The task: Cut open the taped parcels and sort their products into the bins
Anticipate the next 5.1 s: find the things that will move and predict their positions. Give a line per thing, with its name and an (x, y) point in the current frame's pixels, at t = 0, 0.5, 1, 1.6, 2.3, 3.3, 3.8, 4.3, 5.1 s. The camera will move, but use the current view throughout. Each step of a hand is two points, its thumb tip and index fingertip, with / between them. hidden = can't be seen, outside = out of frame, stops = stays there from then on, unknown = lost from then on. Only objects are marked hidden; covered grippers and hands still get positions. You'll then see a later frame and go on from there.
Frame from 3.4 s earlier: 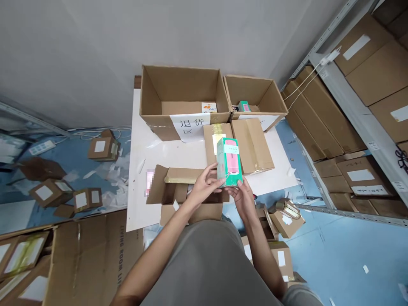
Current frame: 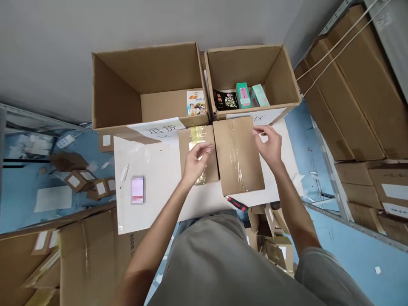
black printed packet: (226, 100) (219, 98) (201, 101) (177, 104) stops
yellow-taped parcel with white labels: (198, 155) (198, 155) (198, 155) (198, 155) (204, 156) (179, 191) (182, 196) (188, 192) (184, 200)
left hand: (211, 149)/(211, 145) (219, 110)/(224, 110) (220, 111)/(225, 112) (204, 148)/(210, 148) (189, 194)/(191, 183) (159, 230)/(158, 208) (157, 228)/(158, 216) (151, 223)/(158, 215) (145, 222)/(150, 214)
right hand: (253, 132)/(250, 130) (222, 111)/(223, 105) unknown

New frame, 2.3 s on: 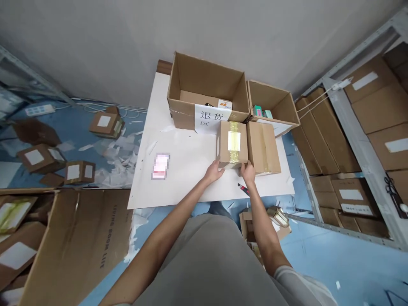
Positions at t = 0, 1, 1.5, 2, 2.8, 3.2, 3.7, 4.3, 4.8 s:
yellow-taped parcel with white labels: (233, 144) (204, 171) (204, 177) (210, 174) (210, 178) (215, 181) (222, 178) (196, 182) (209, 179)
left hand: (223, 168)/(223, 161) (187, 199)/(184, 182) (183, 198)/(182, 190) (182, 190)/(183, 188) (187, 182)/(182, 181) (194, 187)/(189, 184) (203, 186)/(199, 184) (160, 188)/(158, 192) (182, 181)/(178, 183)
right hand: (243, 164)/(245, 163) (237, 171)/(231, 172) (224, 194)/(223, 189) unknown

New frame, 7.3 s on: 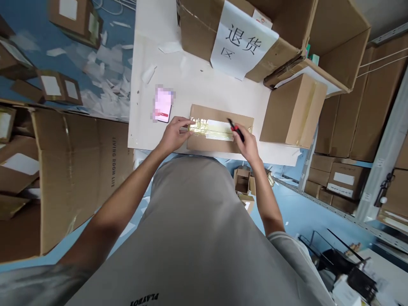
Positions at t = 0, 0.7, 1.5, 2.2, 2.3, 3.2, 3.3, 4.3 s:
yellow-taped parcel with white labels: (220, 130) (218, 129) (233, 132) (237, 131) (237, 131) (236, 132) (236, 132) (247, 126)
red and black utility knife: hidden (208, 132) (234, 133) (241, 135) (245, 135) (275, 141) (271, 142) (276, 126)
left hand: (192, 132)/(195, 123) (193, 133)/(197, 125) (191, 134)/(195, 125) (214, 115)/(207, 113) (214, 114)/(207, 113) (211, 114)/(207, 113) (210, 113)/(206, 112) (222, 126)/(219, 125)

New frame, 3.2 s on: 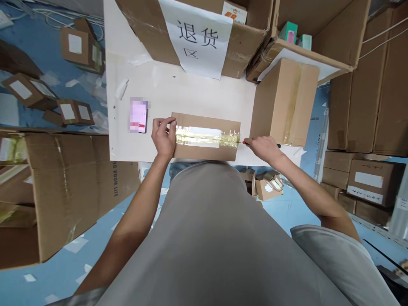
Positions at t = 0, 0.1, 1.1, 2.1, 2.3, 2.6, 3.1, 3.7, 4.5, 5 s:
yellow-taped parcel with white labels: (205, 138) (205, 138) (219, 129) (215, 130) (215, 130) (213, 129) (214, 135) (219, 137) (218, 135) (215, 135)
red and black utility knife: (258, 143) (255, 144) (249, 126) (198, 143) (195, 141) (194, 145) (200, 156) (204, 162) (209, 161) (208, 165)
left hand: (175, 121)/(174, 120) (174, 120)/(173, 120) (197, 131)/(195, 131) (194, 124)/(191, 116) (193, 122)/(190, 114) (193, 121)/(190, 114) (193, 129)/(191, 120) (192, 131)/(188, 123) (195, 129)/(192, 123) (192, 130)/(189, 124)
right hand: (249, 144)/(247, 143) (247, 145)/(245, 144) (250, 127)/(247, 117) (196, 149)/(198, 132) (195, 148)/(196, 131) (197, 152)/(195, 138) (210, 168)/(203, 153) (211, 172)/(203, 155) (217, 171)/(211, 154) (207, 168)/(199, 163)

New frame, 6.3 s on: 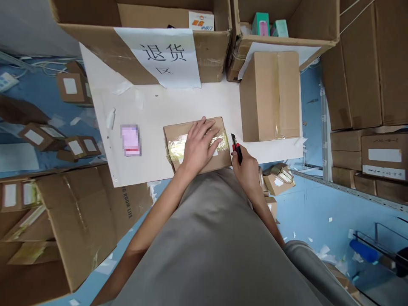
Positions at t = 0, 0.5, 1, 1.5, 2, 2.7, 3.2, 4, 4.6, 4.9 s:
yellow-taped parcel with white labels: (197, 146) (198, 147) (198, 148) (195, 151) (174, 157) (199, 153) (197, 154) (205, 154) (185, 158) (186, 157)
red and black utility knife: (237, 149) (231, 141) (231, 152) (237, 171) (218, 152) (226, 146) (186, 158) (217, 152) (234, 155) (238, 151)
left hand: (224, 139)/(223, 132) (225, 141)/(223, 133) (220, 140)/(222, 132) (216, 144)/(218, 131) (135, 167)/(138, 144) (176, 166)/(173, 151) (176, 168)/(177, 155) (180, 165)/(178, 154) (167, 154)/(155, 155) (168, 153)/(156, 155)
right hand: (235, 152)/(233, 146) (231, 147)/(233, 135) (236, 162)/(236, 149) (238, 178)/(237, 171) (213, 142)/(215, 148) (224, 151)/(223, 142) (185, 163)/(184, 157) (221, 155)/(215, 151) (227, 157)/(223, 156) (234, 154)/(225, 151)

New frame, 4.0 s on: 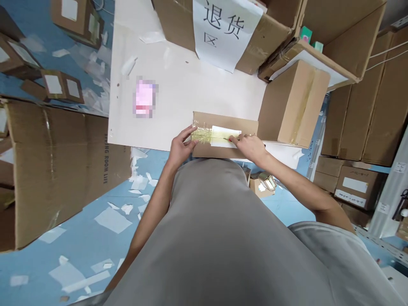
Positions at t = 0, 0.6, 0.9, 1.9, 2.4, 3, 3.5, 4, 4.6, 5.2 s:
yellow-taped parcel with white labels: (224, 137) (203, 134) (204, 134) (206, 126) (230, 123) (233, 123) (233, 128) (233, 129) (231, 125) (231, 125)
red and black utility knife: (236, 139) (252, 146) (254, 144) (249, 139) (254, 120) (212, 136) (216, 148) hidden hidden (248, 142)
left hand: (199, 139)/(196, 128) (188, 124)/(174, 122) (189, 124)/(176, 122) (171, 119)/(164, 122) (202, 110)/(199, 104) (214, 116)/(205, 104) (214, 120)/(207, 109) (215, 122)/(206, 111) (212, 115)/(203, 104) (213, 116)/(203, 105)
right hand: (241, 142)/(233, 137) (247, 145)/(240, 144) (250, 146)/(240, 141) (249, 132)/(242, 134) (257, 126)/(255, 116) (218, 146)/(213, 127) (221, 161)/(214, 140) (223, 172)/(215, 146) (217, 166)/(215, 142) (249, 145)/(247, 137)

